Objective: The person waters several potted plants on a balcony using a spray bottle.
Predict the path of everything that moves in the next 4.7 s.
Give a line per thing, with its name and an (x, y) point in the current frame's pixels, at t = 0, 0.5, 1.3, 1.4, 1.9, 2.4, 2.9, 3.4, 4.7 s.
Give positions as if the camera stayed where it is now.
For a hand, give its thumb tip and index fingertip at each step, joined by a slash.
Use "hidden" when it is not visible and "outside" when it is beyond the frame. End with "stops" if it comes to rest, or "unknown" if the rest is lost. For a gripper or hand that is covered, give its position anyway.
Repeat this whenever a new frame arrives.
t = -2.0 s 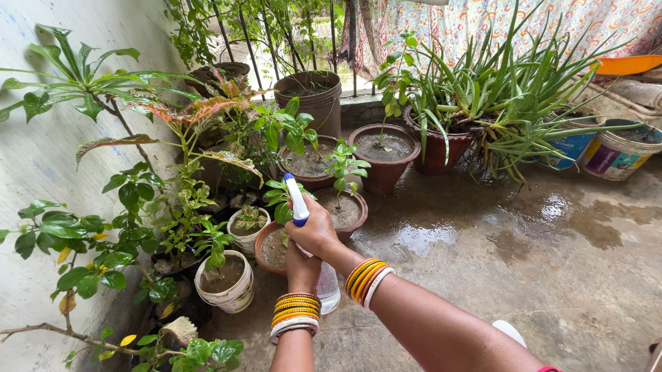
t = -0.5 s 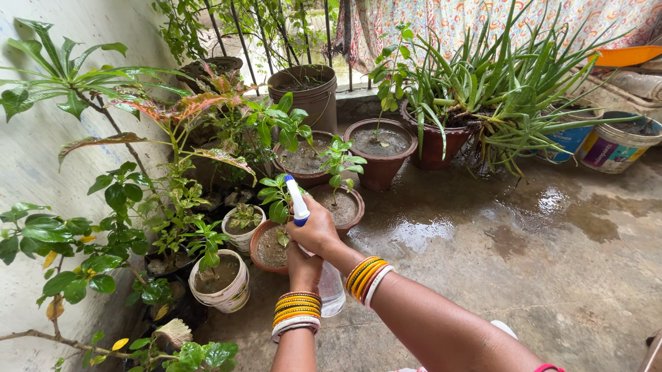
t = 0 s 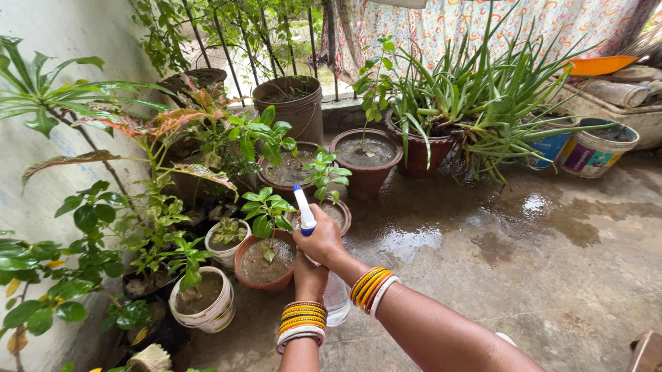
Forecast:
clear spray bottle with white and blue nozzle: (323, 260) (327, 257) (266, 221) (262, 223) (237, 228) (237, 227) (266, 215) (293, 219) (282, 241)
left hand: (331, 255)/(311, 234) (336, 246)/(313, 228) (272, 193)/(255, 192) (266, 192)/(249, 196) (245, 196)/(224, 198) (240, 194)/(224, 196) (265, 175)/(249, 178) (293, 189)/(277, 192) (282, 209)/(272, 215)
right hand: (297, 232)/(303, 217) (301, 225)/(303, 208) (218, 185)/(226, 169) (211, 186)/(219, 172) (161, 177)/(181, 171) (172, 189)/(183, 168) (210, 172)/(216, 151) (248, 177)/(251, 158) (239, 202)/(245, 181)

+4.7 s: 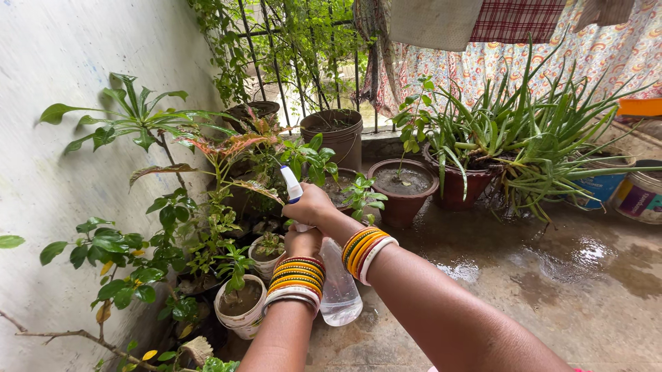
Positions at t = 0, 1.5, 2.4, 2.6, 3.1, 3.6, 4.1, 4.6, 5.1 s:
clear spray bottle with white and blue nozzle: (320, 251) (370, 256) (356, 256) (348, 257) (339, 273) (340, 289) (358, 290) (373, 294) (378, 298)
left hand: (321, 223)/(312, 228) (374, 231)/(363, 228) (355, 231)/(347, 228) (345, 237)/(338, 235) (340, 251)/(329, 248) (341, 273)/(329, 267) (361, 274)/(352, 270) (375, 279)/(366, 273) (382, 282)/(370, 277)
right hand: (286, 213)/(293, 195) (348, 212)/(355, 200) (331, 219)/(338, 207) (325, 222)/(330, 210) (315, 238)/(322, 224) (319, 251)/(326, 234) (342, 254)/(348, 236) (355, 256)/(363, 243) (360, 260)/(370, 248)

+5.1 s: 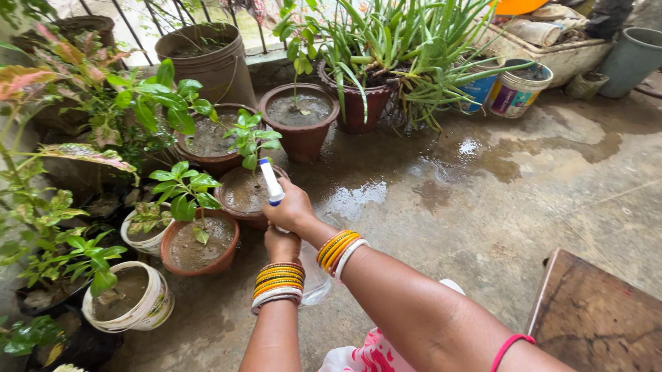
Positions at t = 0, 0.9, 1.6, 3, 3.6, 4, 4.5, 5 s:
clear spray bottle with white and blue nozzle: (294, 239) (278, 253) (250, 270) (191, 279) (188, 283) (186, 281) (190, 281) (202, 271)
left hand: (296, 221)/(283, 217) (276, 229)/(263, 236) (243, 241)/(231, 252) (191, 251)/(181, 258) (188, 256)/(175, 262) (190, 255)/(177, 259) (187, 256)/(179, 256) (204, 246)/(185, 247)
right hand: (265, 205)/(275, 189) (238, 235)/(235, 220) (205, 256)/(199, 239) (136, 269)/(127, 242) (138, 274)/(132, 250) (134, 272)/(128, 246) (140, 277)/(130, 245) (155, 265)/(143, 238)

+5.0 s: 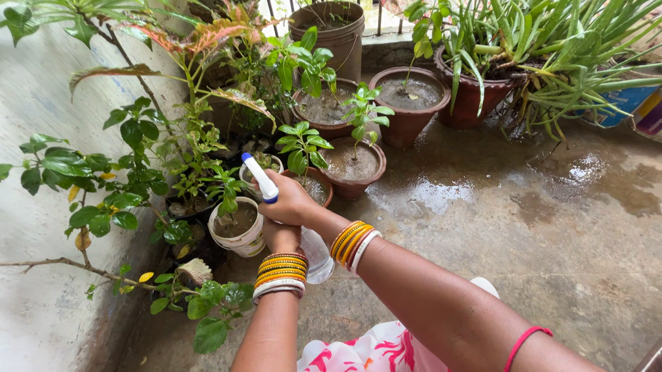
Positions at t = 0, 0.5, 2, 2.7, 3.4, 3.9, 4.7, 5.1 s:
clear spray bottle with white and blue nozzle: (291, 224) (304, 220) (339, 209) (333, 210) (316, 217) (314, 224) (322, 231) (315, 230)
left hand: (295, 204)/(279, 200) (307, 200)/(294, 200) (340, 192)/(334, 196) (336, 193)/(330, 191) (317, 197)/(310, 198) (311, 201)/(309, 204) (317, 208)/(314, 213) (312, 209)/(306, 217)
right hand: (260, 206)/(256, 181) (274, 195)/(279, 181) (316, 178)/(322, 163) (310, 180)/(314, 164) (290, 189)/(292, 171) (286, 196)/(291, 180) (284, 210)/(284, 196) (277, 214)/(275, 206)

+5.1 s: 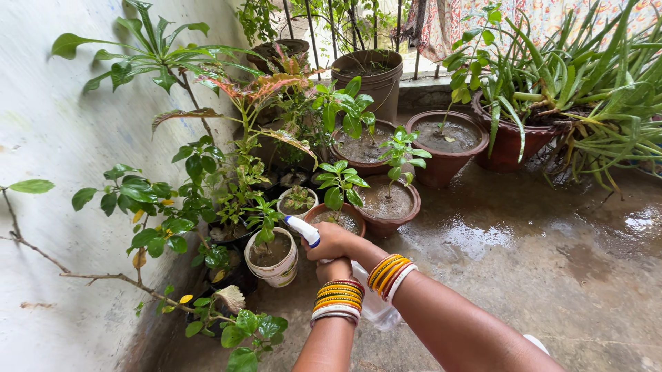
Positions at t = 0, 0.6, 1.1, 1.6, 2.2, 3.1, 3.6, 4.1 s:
clear spray bottle with white and blue nozzle: (344, 272) (311, 271) (293, 280) (286, 280) (293, 275) (249, 267) (259, 254) (291, 231)
left hand: (342, 249)/(336, 257) (310, 248)/(304, 254) (284, 256)/(286, 264) (280, 260)/(278, 260) (285, 247)/(280, 252) (244, 229)/(244, 243) (243, 211)/(246, 225) (282, 186)/(288, 202)
right hand: (308, 254)/(307, 245) (281, 252)/(281, 237) (263, 266)/(262, 248) (257, 268)/(247, 243) (261, 266)/(253, 253) (195, 251)/(189, 236) (207, 228)/(209, 216) (247, 196)/(251, 184)

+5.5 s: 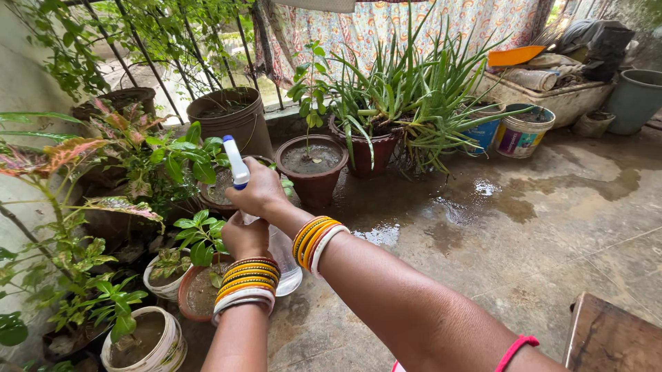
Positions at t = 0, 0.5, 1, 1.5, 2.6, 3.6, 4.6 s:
clear spray bottle with white and blue nozzle: (262, 219) (258, 193) (258, 213) (270, 227) (257, 243) (258, 240) (239, 249)
left hand: (266, 209)/(253, 204) (287, 217)/(249, 202) (283, 230)/(253, 224) (288, 235)/(270, 234) (279, 255)/(252, 252) (279, 253)/(255, 248) (261, 251)/(238, 251)
right hand: (229, 191)/(241, 168) (227, 153)/(241, 137) (227, 176)/(237, 165) (235, 190)/(243, 180) (225, 213)/(226, 199) (226, 209)/(229, 196) (201, 227)/(204, 210)

